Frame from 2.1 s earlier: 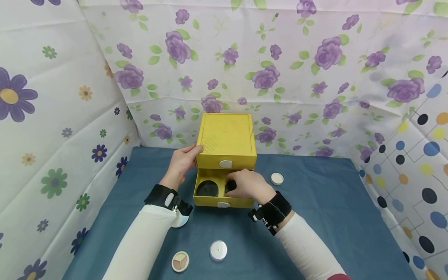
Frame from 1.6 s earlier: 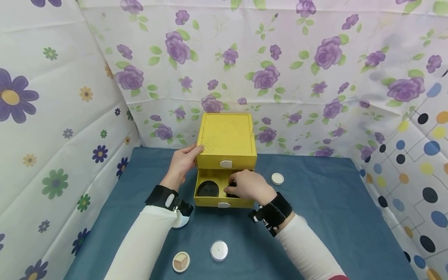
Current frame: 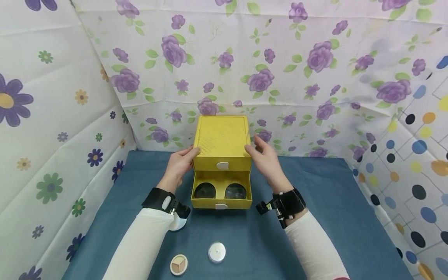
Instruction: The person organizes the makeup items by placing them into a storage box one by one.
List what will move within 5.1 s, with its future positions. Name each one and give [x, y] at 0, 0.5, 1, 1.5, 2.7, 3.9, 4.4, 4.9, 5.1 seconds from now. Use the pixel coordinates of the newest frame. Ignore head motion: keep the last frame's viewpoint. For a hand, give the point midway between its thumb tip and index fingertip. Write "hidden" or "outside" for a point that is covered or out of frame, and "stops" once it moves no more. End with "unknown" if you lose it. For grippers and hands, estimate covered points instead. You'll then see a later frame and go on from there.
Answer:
white round compact: [178, 223] [178, 223] [178, 223] [178, 223] [177, 219] [176, 218] [179, 213] [177, 197] [179, 193]

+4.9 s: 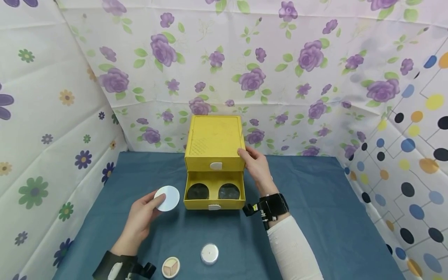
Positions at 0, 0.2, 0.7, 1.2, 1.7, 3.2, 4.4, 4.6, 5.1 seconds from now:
white round compact: [167, 198] [169, 195] [186, 186] [204, 184] [211, 182] [215, 177] stops
left hand: [164, 190] [165, 187] [182, 179] [199, 177] [207, 177] [209, 170] [204, 167] [199, 169] [200, 170]

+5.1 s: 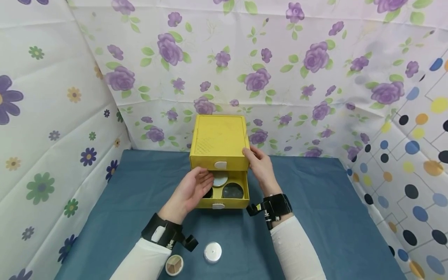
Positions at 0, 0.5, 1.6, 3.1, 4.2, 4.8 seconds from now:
yellow middle drawer: [218, 204] [218, 204] [219, 204] [219, 184] [219, 176] [219, 178]
left hand: [204, 169] [214, 178] [224, 209] [223, 186] [224, 178] [225, 186]

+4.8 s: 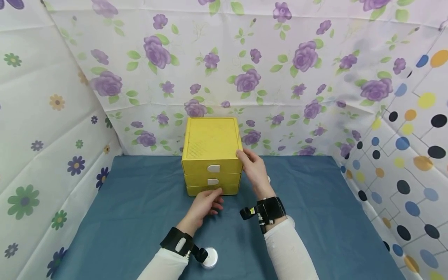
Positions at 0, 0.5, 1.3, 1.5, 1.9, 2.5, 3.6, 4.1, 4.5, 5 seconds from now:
yellow bottom drawer: [214, 191] [214, 191] [213, 191] [213, 191] [213, 192] [213, 205] [212, 217] stops
left hand: [219, 189] [214, 194] [214, 192] [214, 192] [213, 192] [213, 206] [213, 218] [205, 222] [182, 225] [177, 247]

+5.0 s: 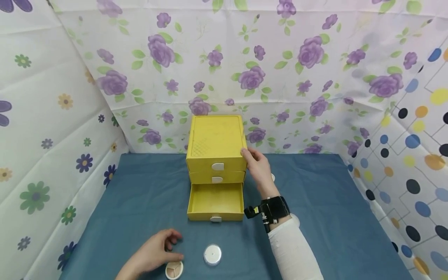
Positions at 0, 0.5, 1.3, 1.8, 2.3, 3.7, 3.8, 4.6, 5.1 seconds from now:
small three-shade concealer pot: [174, 270] [175, 268] [179, 261] [179, 253] [183, 235] [215, 207] [217, 206] [225, 203] [228, 203]
left hand: [182, 243] [185, 257] [185, 259] [185, 251] [190, 232] [221, 205] [223, 204] [228, 199] [231, 202]

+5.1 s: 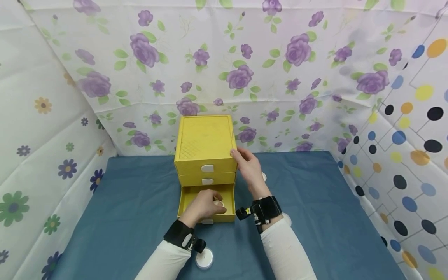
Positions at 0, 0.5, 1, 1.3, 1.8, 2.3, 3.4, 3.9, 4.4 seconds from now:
small three-shade concealer pot: [219, 205] [222, 209] [225, 210] stops
left hand: [222, 203] [222, 206] [223, 206] [223, 206] [222, 206] [224, 204] [211, 199] [209, 223] [205, 245]

